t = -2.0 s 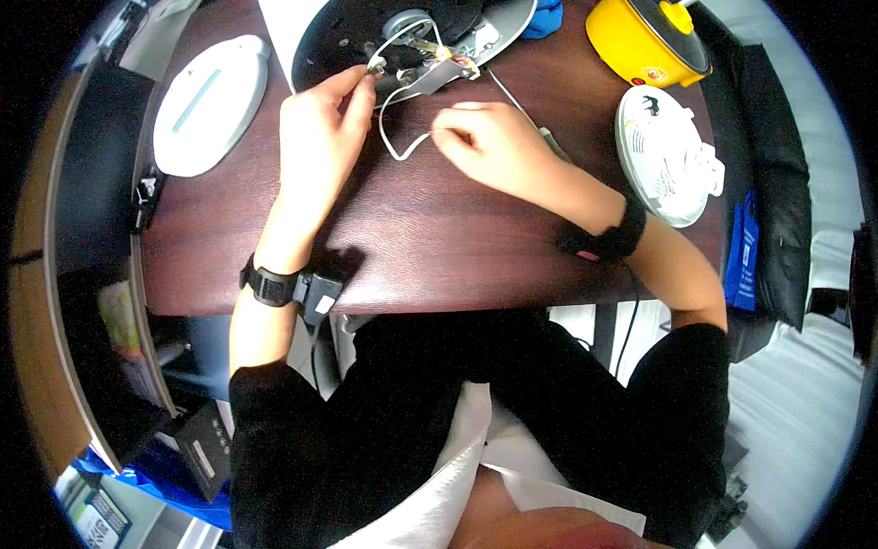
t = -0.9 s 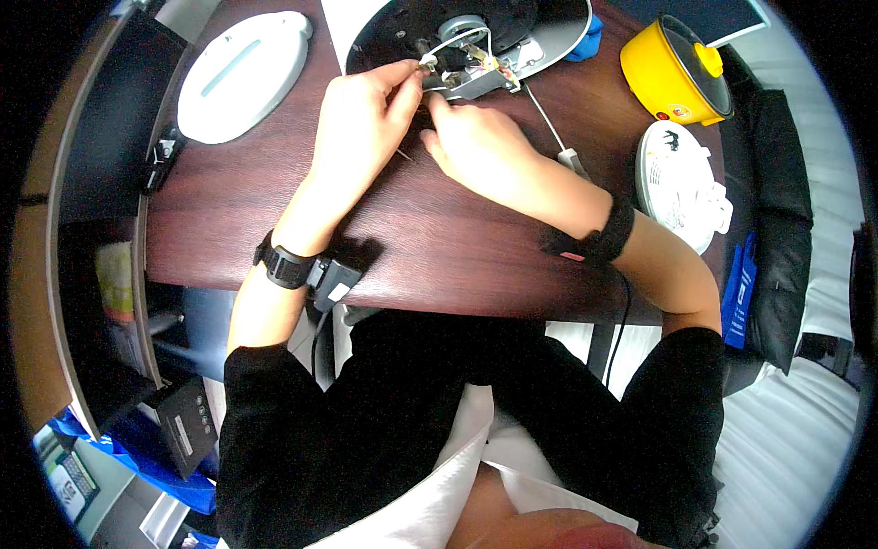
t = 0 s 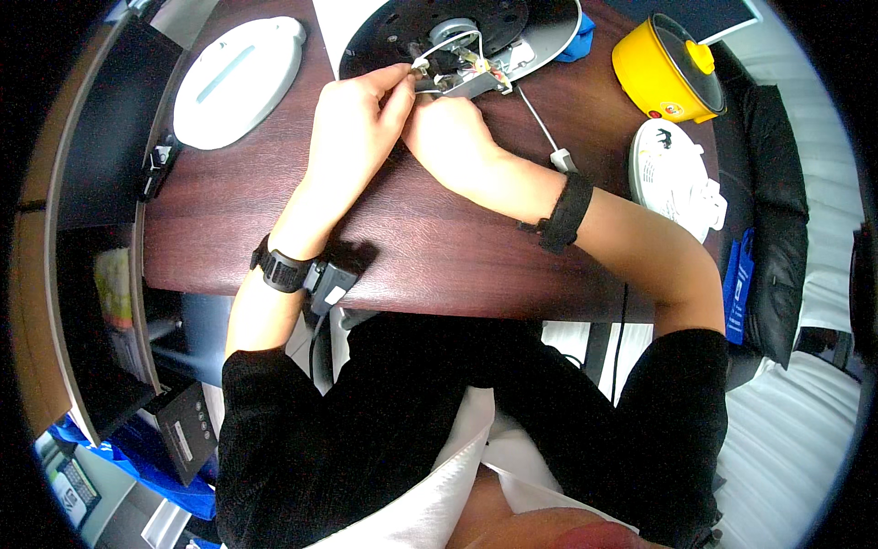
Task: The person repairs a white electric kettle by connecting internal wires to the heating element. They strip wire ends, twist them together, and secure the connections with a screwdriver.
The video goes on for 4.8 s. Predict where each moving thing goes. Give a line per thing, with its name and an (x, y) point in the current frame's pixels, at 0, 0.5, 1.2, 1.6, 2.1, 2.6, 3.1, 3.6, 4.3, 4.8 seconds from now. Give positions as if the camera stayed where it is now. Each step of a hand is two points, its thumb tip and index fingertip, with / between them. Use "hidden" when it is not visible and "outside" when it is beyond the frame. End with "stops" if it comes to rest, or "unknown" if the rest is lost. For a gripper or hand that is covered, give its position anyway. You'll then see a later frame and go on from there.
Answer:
red wire: hidden (384, 180) (520, 122) (462, 152) (452, 151) (445, 156) (473, 165) (451, 159) (455, 196) (529, 215)
left hand: (409, 82)/(412, 70) (415, 83)/(409, 68) (412, 84)/(408, 69) (409, 85)/(411, 72) (409, 85)/(410, 74) (416, 83)/(414, 80) (415, 80)/(413, 81) (401, 71)/(408, 95) (401, 76)/(408, 87) (404, 73)/(406, 81)
right hand: (414, 125)/(416, 124) (416, 124)/(417, 125) (553, 82)/(534, 65) (437, 89)/(427, 71) (435, 81)/(432, 67) (431, 93)/(429, 78) (443, 104)/(431, 96) (423, 100)/(417, 95) (470, 128)/(444, 137) (507, 141)/(492, 168)

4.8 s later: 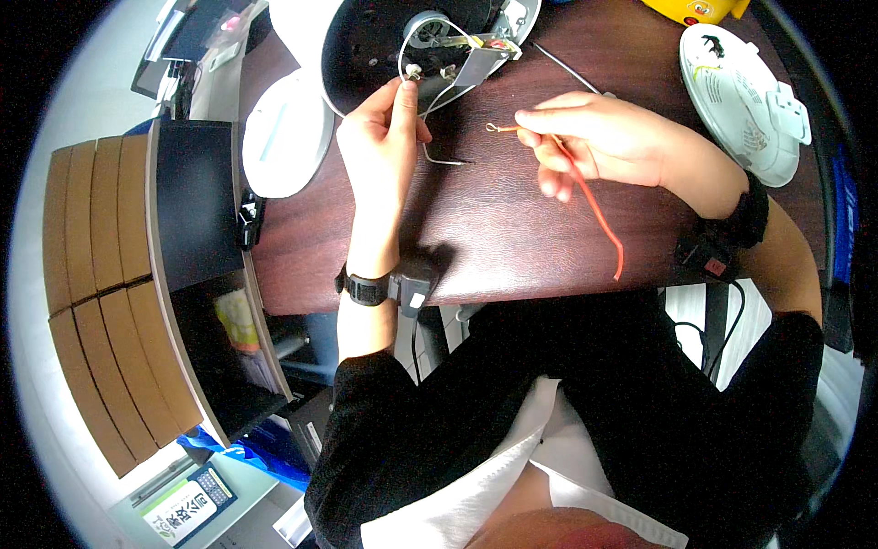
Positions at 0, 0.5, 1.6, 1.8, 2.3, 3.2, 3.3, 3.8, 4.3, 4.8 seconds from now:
red wire: (579, 180) (429, 90) (454, 108) (459, 103) (475, 106) (470, 97) (470, 97) (470, 100) (468, 107) (484, 108)
looped white wire: (424, 19) (420, 21) (422, 23) (423, 22) (424, 19) (423, 24) (424, 24) (427, 27) (418, 49) hidden
right hand: (524, 109)/(524, 141) (442, 94)/(453, 91) (430, 107)/(446, 111) (429, 108)/(443, 116) (442, 107)/(443, 112) (434, 92)/(434, 101) (435, 92)/(435, 104) (431, 90)/(436, 111) (436, 70)/(415, 50) (418, 63)/(421, 56)

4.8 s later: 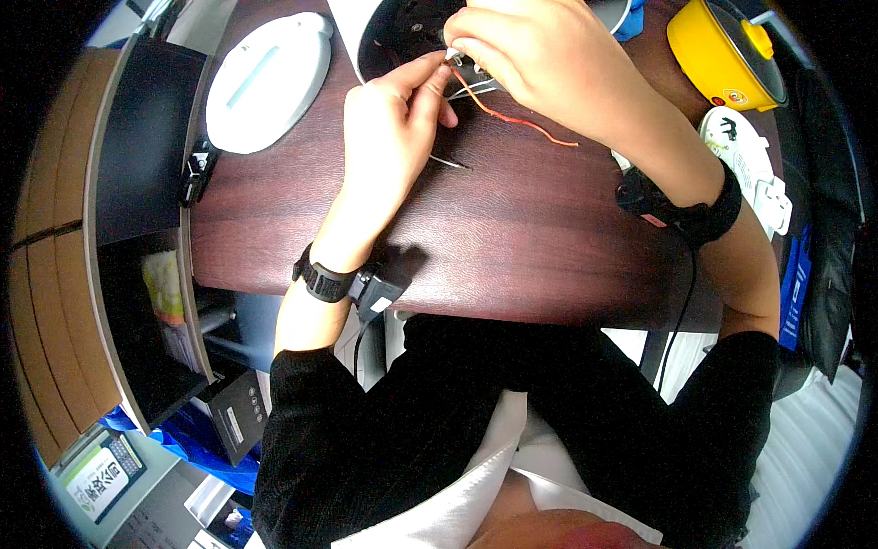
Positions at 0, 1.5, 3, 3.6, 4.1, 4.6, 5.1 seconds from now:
red wire: (505, 118) (500, 109) (514, 102) (508, 102) (504, 104) (502, 107) (511, 108)
looped white wire: hidden hidden (481, 13) (469, 17) (465, 20) (458, 32) (475, 33)
left hand: (445, 71)/(452, 61) (452, 71)/(448, 58) (436, 69)/(434, 63) (426, 73)/(426, 67) (424, 75)/(424, 68) (419, 80)/(419, 70) (431, 78)/(431, 64)
right hand: (471, 50)/(476, 44) (464, 43)/(479, 46) (758, 196)/(757, 194) (731, 164)/(728, 153) (726, 137)/(728, 130) outside/(742, 21) (755, 22)/(760, 29)

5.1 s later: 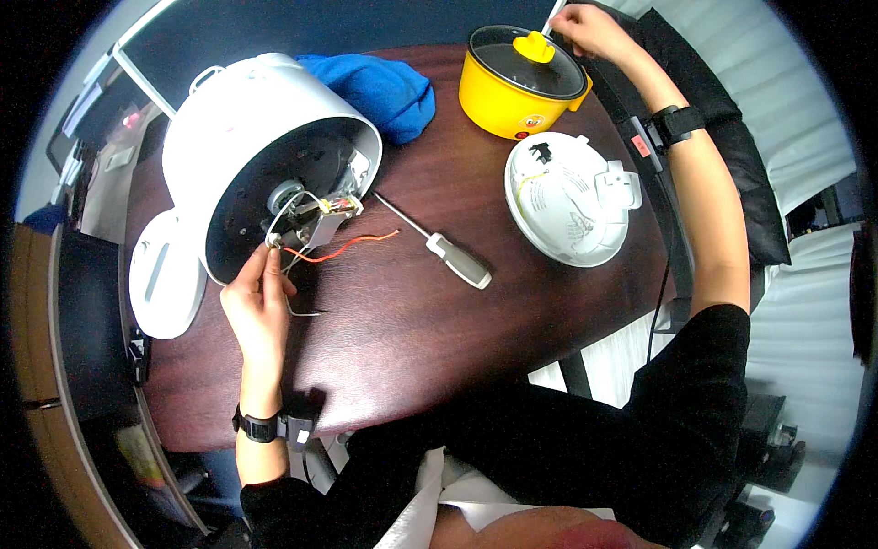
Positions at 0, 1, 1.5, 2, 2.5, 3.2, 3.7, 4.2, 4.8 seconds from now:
glass lid with yellow knob: (530, 59) (636, 109) (599, 130) (592, 126) stops
small metal screw: hidden hidden hidden hidden hidden hidden (380, 247) (298, 236) (299, 238)
right hand: (545, 24)/(554, 27) (633, 85)/(653, 96) (594, 113)/(612, 126) (532, 57)/(550, 65) (513, 75)/(530, 81) (522, 50)/(540, 57) (388, 250)/(386, 236) (300, 251)/(305, 246) (302, 246)/(311, 245)

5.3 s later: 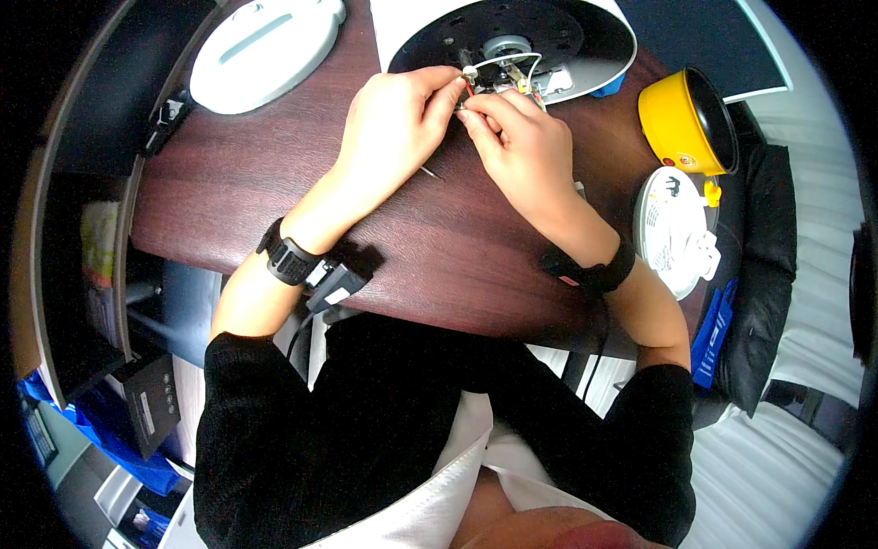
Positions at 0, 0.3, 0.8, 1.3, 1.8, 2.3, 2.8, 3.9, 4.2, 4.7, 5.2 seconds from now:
red wire: (469, 89) (468, 89) (479, 98) (489, 108) (499, 117) (507, 114) (512, 114) (495, 115) (510, 118) (448, 170) (461, 167)
looped white wire: (516, 55) (515, 56) (515, 55) (510, 46) (505, 48) (502, 36) (503, 38) (493, 42) (503, 41) (511, 55) (511, 60)
small metal screw: (461, 108) (458, 110) (462, 102) (461, 97) (459, 92) (457, 88) hidden hidden hidden (464, 106) (464, 102)
left hand: (460, 84)/(456, 77) (458, 82)/(454, 78) (459, 83)/(452, 76) (461, 83)/(456, 77) (454, 85)/(456, 80) (451, 82)/(458, 89) (451, 81)/(461, 90) (431, 81)/(431, 72) (441, 85)/(448, 83) (452, 97)/(458, 93) (452, 100)/(463, 92)
right hand: (465, 116)/(471, 110) (462, 116)/(472, 115) (463, 108)/(470, 105) (465, 108)/(473, 106) (452, 127)/(436, 127) (464, 93)/(436, 95) (463, 89)/(429, 94) (446, 104)/(418, 120) (454, 120)/(446, 124) (472, 116)/(474, 112) (471, 108)/(472, 108)

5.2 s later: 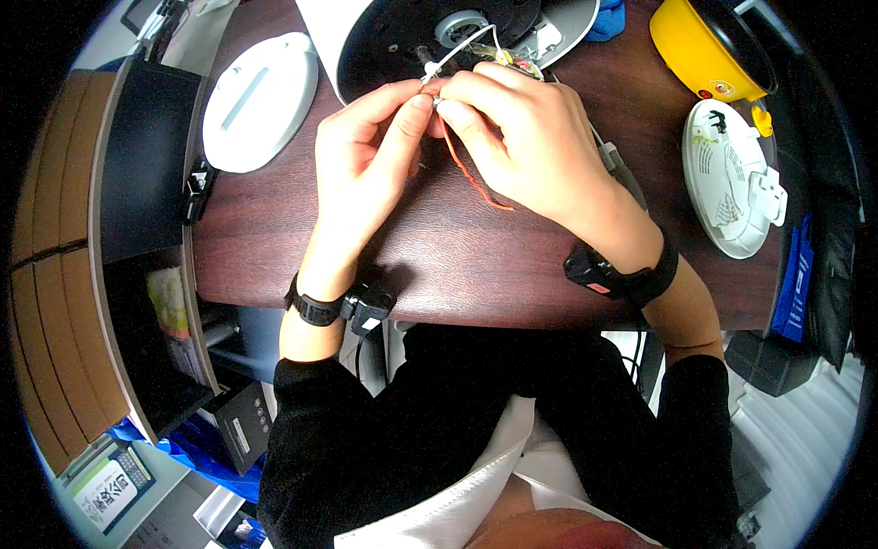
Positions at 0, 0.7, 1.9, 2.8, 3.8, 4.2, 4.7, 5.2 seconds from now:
red wire: (462, 167) (494, 175) (497, 180) hidden hidden hidden (517, 125) (514, 126)
looped white wire: (471, 38) (472, 35) (457, 27) (469, 33) (460, 25) (465, 30) stops
small metal screw: (438, 102) (437, 90) (430, 100) (437, 95) (444, 82) (433, 96) (431, 104) (432, 106)
left hand: (426, 104)/(438, 89) (427, 101)/(438, 79) (418, 99)/(427, 86) (422, 99)/(433, 82) (409, 93)/(422, 70) (407, 97)/(428, 83) (415, 102)/(438, 87) (420, 104)/(437, 90)
right hand: (445, 107)/(451, 104) (441, 99)/(431, 103) (432, 109)/(431, 113) (445, 98)/(437, 105) (447, 90)/(438, 95) (435, 103)/(431, 99) (439, 113)/(444, 103) (439, 112)/(453, 104)

